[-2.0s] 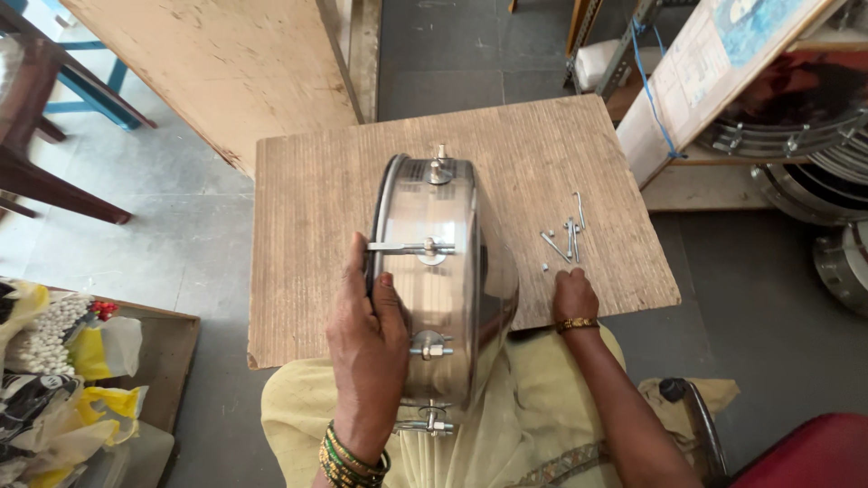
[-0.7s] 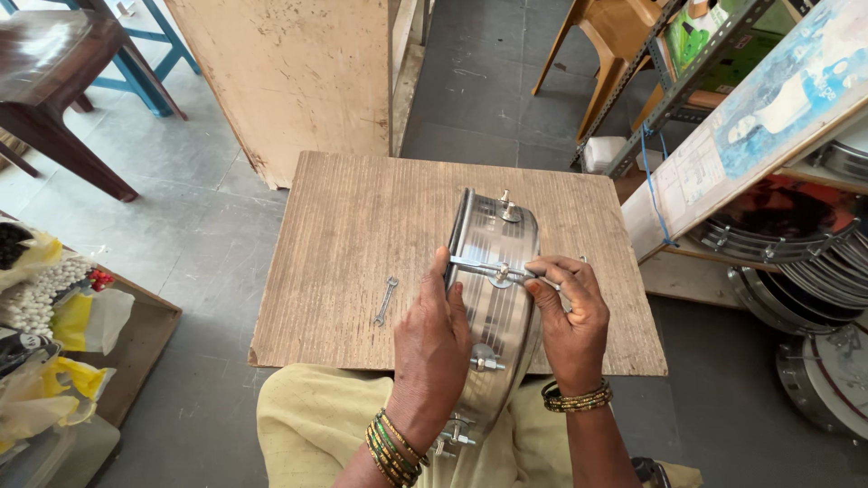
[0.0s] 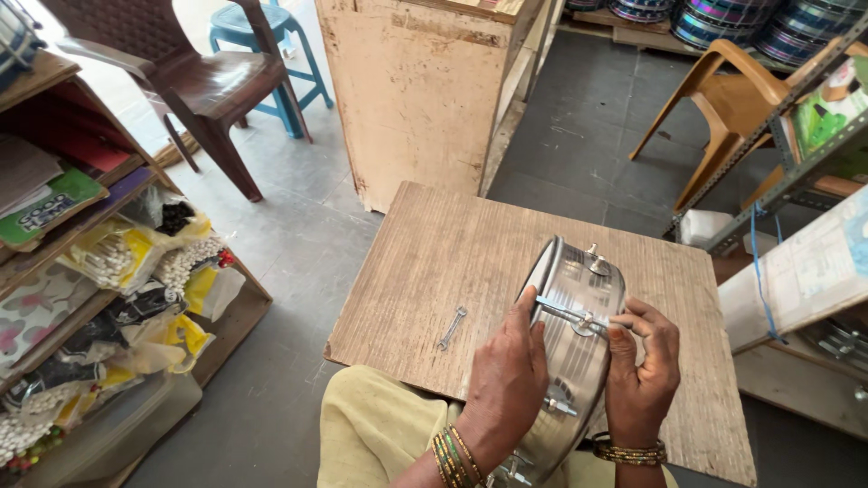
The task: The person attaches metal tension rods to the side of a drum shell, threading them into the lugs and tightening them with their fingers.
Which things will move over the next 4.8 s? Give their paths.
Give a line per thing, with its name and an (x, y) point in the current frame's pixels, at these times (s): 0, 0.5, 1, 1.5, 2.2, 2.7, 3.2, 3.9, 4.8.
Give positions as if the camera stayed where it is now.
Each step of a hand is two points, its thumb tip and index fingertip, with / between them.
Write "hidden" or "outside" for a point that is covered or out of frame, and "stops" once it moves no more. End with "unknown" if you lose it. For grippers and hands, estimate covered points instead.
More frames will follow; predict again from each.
small metal nut: (608, 324) (605, 326) (603, 324) (608, 327) (604, 325) (602, 325) (598, 325) (596, 331) (591, 330)
right hand: (612, 323)/(616, 321) (605, 331)/(613, 323) (603, 324)/(611, 315) (606, 331)/(614, 324) (604, 322)/(609, 318) (607, 317)/(609, 316) (601, 325)/(608, 321) (604, 318)/(638, 291) (606, 302)/(670, 263)

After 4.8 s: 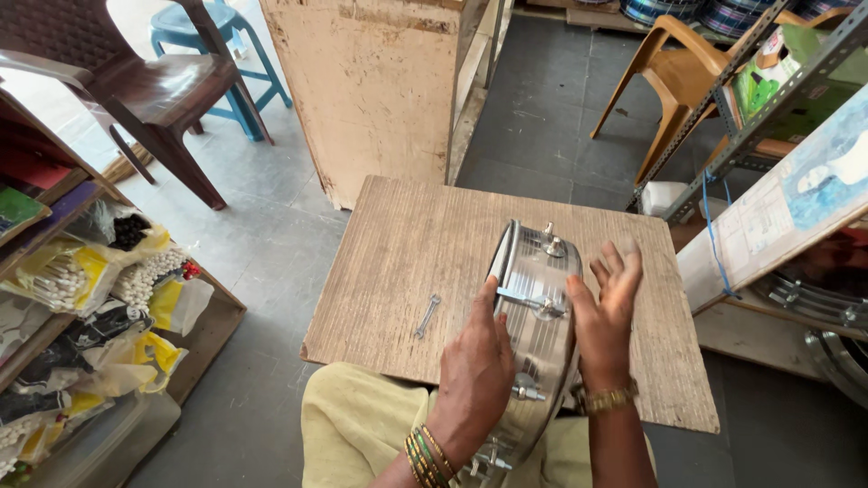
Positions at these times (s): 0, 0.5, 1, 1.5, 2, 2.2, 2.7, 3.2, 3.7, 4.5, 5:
steel drum shell: (528, 339) (534, 339) (533, 341) (534, 340) (534, 342) (530, 345) (529, 347) (532, 349) (529, 347) (532, 351) (512, 371)
hooked metal tension rod: (530, 301) (532, 303) (531, 302) (528, 301) (532, 304) (527, 304) (528, 306) (531, 308) (527, 309) (530, 321) (516, 344)
small metal nut: (557, 310) (557, 310) (556, 308) (555, 307) (558, 311) (552, 310) (556, 309) (559, 313) (553, 315) (558, 326) (524, 343)
left hand: (501, 321)/(487, 278) (506, 322)/(490, 279) (505, 321)/(488, 278) (506, 321)/(490, 278) (508, 326)/(491, 283) (504, 323)/(484, 280) (506, 324)/(483, 281) (509, 328)/(488, 284) (507, 333)/(483, 287) (508, 343)/(486, 297) (499, 321)/(485, 291)
right hand: (569, 281)/(626, 238) (566, 306)/(628, 252) (563, 305)/(565, 302) (556, 303)/(564, 297) (559, 313)/(565, 305) (558, 312)/(566, 303) (560, 308)/(564, 303) (564, 313)/(567, 309) (554, 318)/(560, 308) (559, 331)/(562, 319) (534, 350)/(537, 337)

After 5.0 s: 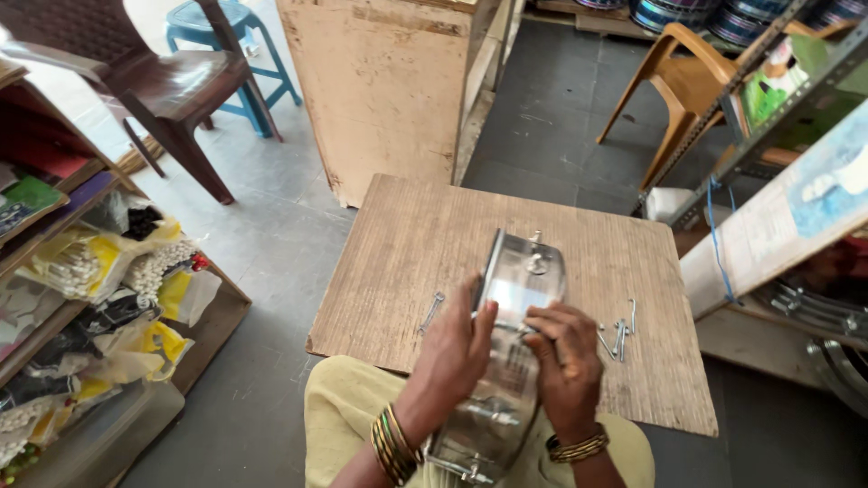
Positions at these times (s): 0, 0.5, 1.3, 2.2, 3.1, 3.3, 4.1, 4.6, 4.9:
steel drum shell: (505, 352) (479, 350) (476, 353) (499, 327) (513, 317) (510, 318) (505, 329) (499, 330) (498, 325)
hooked metal tension rod: (509, 327) (465, 339) (432, 407) (475, 403) (493, 369) (495, 371) (499, 376) stops
hooked metal tension rod: (605, 344) (605, 344) (605, 344) (605, 344) (602, 337) (601, 336) (383, 262) (382, 288) (398, 297)
small metal nut: (517, 327) (487, 342) (452, 413) (489, 408) (506, 372) (507, 374) (511, 380) stops
left hand: (492, 303)/(480, 275) (455, 265)/(452, 258) (416, 318)/(416, 290) (452, 327)/(448, 297) (478, 294)/(471, 263) (477, 294)/(471, 263) (486, 303)/(475, 268) (487, 305)/(467, 267) (485, 305)/(471, 258)
right hand: (527, 333)/(529, 320) (566, 346)/(557, 330) (520, 364)/(494, 367) (583, 362)/(581, 356) (587, 345)/(593, 345) (597, 327)/(606, 327) (496, 268)/(488, 231) (497, 295)/(484, 252) (507, 285)/(511, 262)

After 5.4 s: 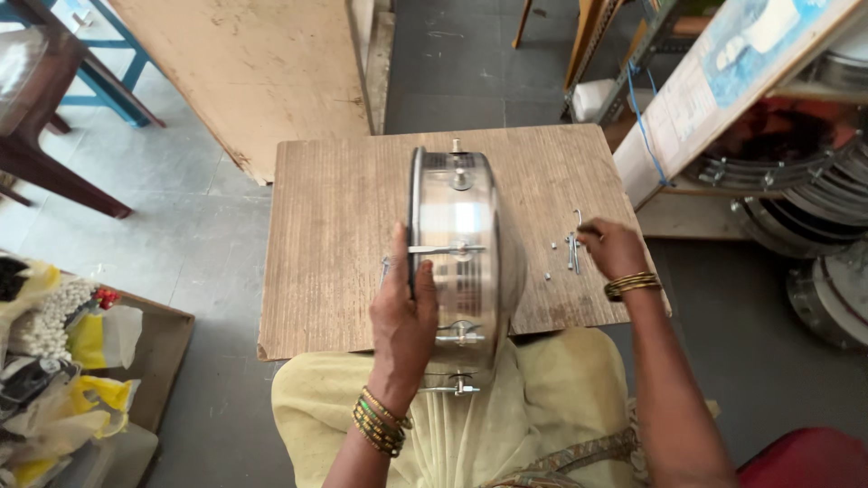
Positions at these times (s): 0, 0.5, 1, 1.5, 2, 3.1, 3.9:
steel drum shell: (461, 271) (462, 265) (457, 264) (455, 268) (453, 265) (436, 274) (455, 270)
hooked metal tension rod: (458, 338) (455, 336) (454, 334) (458, 337) (454, 334) (435, 334) (461, 335)
small metal nut: (548, 277) (543, 260) (537, 242) (491, 247) (491, 241) (497, 237) (490, 240)
left hand: (426, 266)/(396, 223) (420, 265)/(386, 225) (423, 266)/(399, 236) (426, 268)/(402, 238) (421, 265)/(406, 233) (357, 256)/(396, 228) (429, 272)/(395, 230)
right hand: (581, 237)/(583, 230) (545, 278)/(547, 279) (544, 240)/(543, 238) (489, 253)/(492, 236) (485, 252)/(492, 234) (488, 248)/(492, 230) (484, 243)/(489, 235)

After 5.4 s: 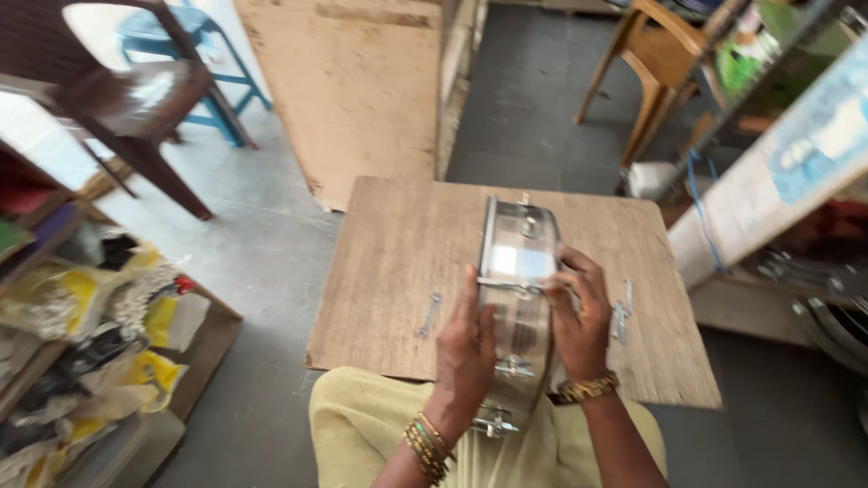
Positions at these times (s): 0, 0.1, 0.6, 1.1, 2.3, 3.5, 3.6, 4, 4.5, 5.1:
right hand: (544, 280)/(547, 278) (541, 293)/(561, 262) (543, 287)/(549, 280) (545, 278)/(551, 276) (568, 286)/(550, 275) (583, 322)/(547, 288) (578, 311)/(541, 284) (586, 323)/(563, 270) (586, 322)/(567, 278) (561, 313)/(540, 283)

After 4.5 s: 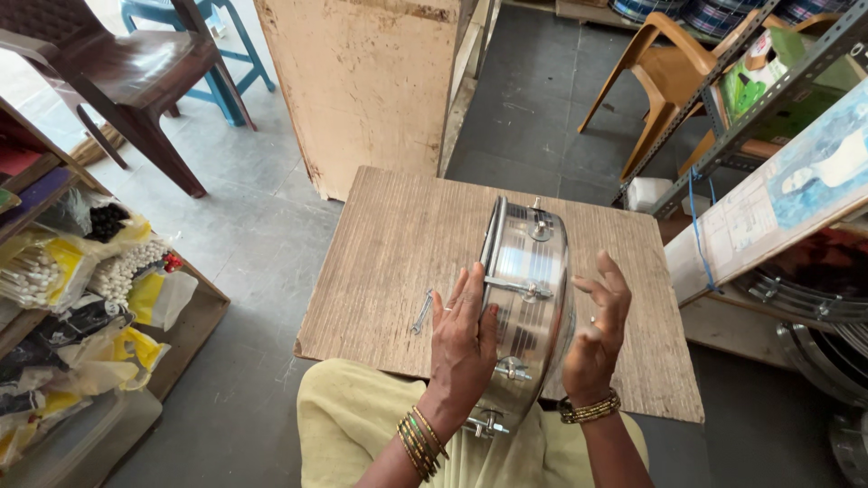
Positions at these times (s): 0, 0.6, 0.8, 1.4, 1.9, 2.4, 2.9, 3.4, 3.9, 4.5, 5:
right hand: (593, 329)/(573, 283) (568, 318)/(545, 286) (585, 330)/(562, 285) (541, 295)/(546, 289) (541, 292)/(545, 287) (544, 300)/(549, 286) (540, 297)/(545, 289) (545, 302)/(553, 286) (541, 287)/(545, 284) (530, 299)/(542, 286) (548, 310)/(552, 283)

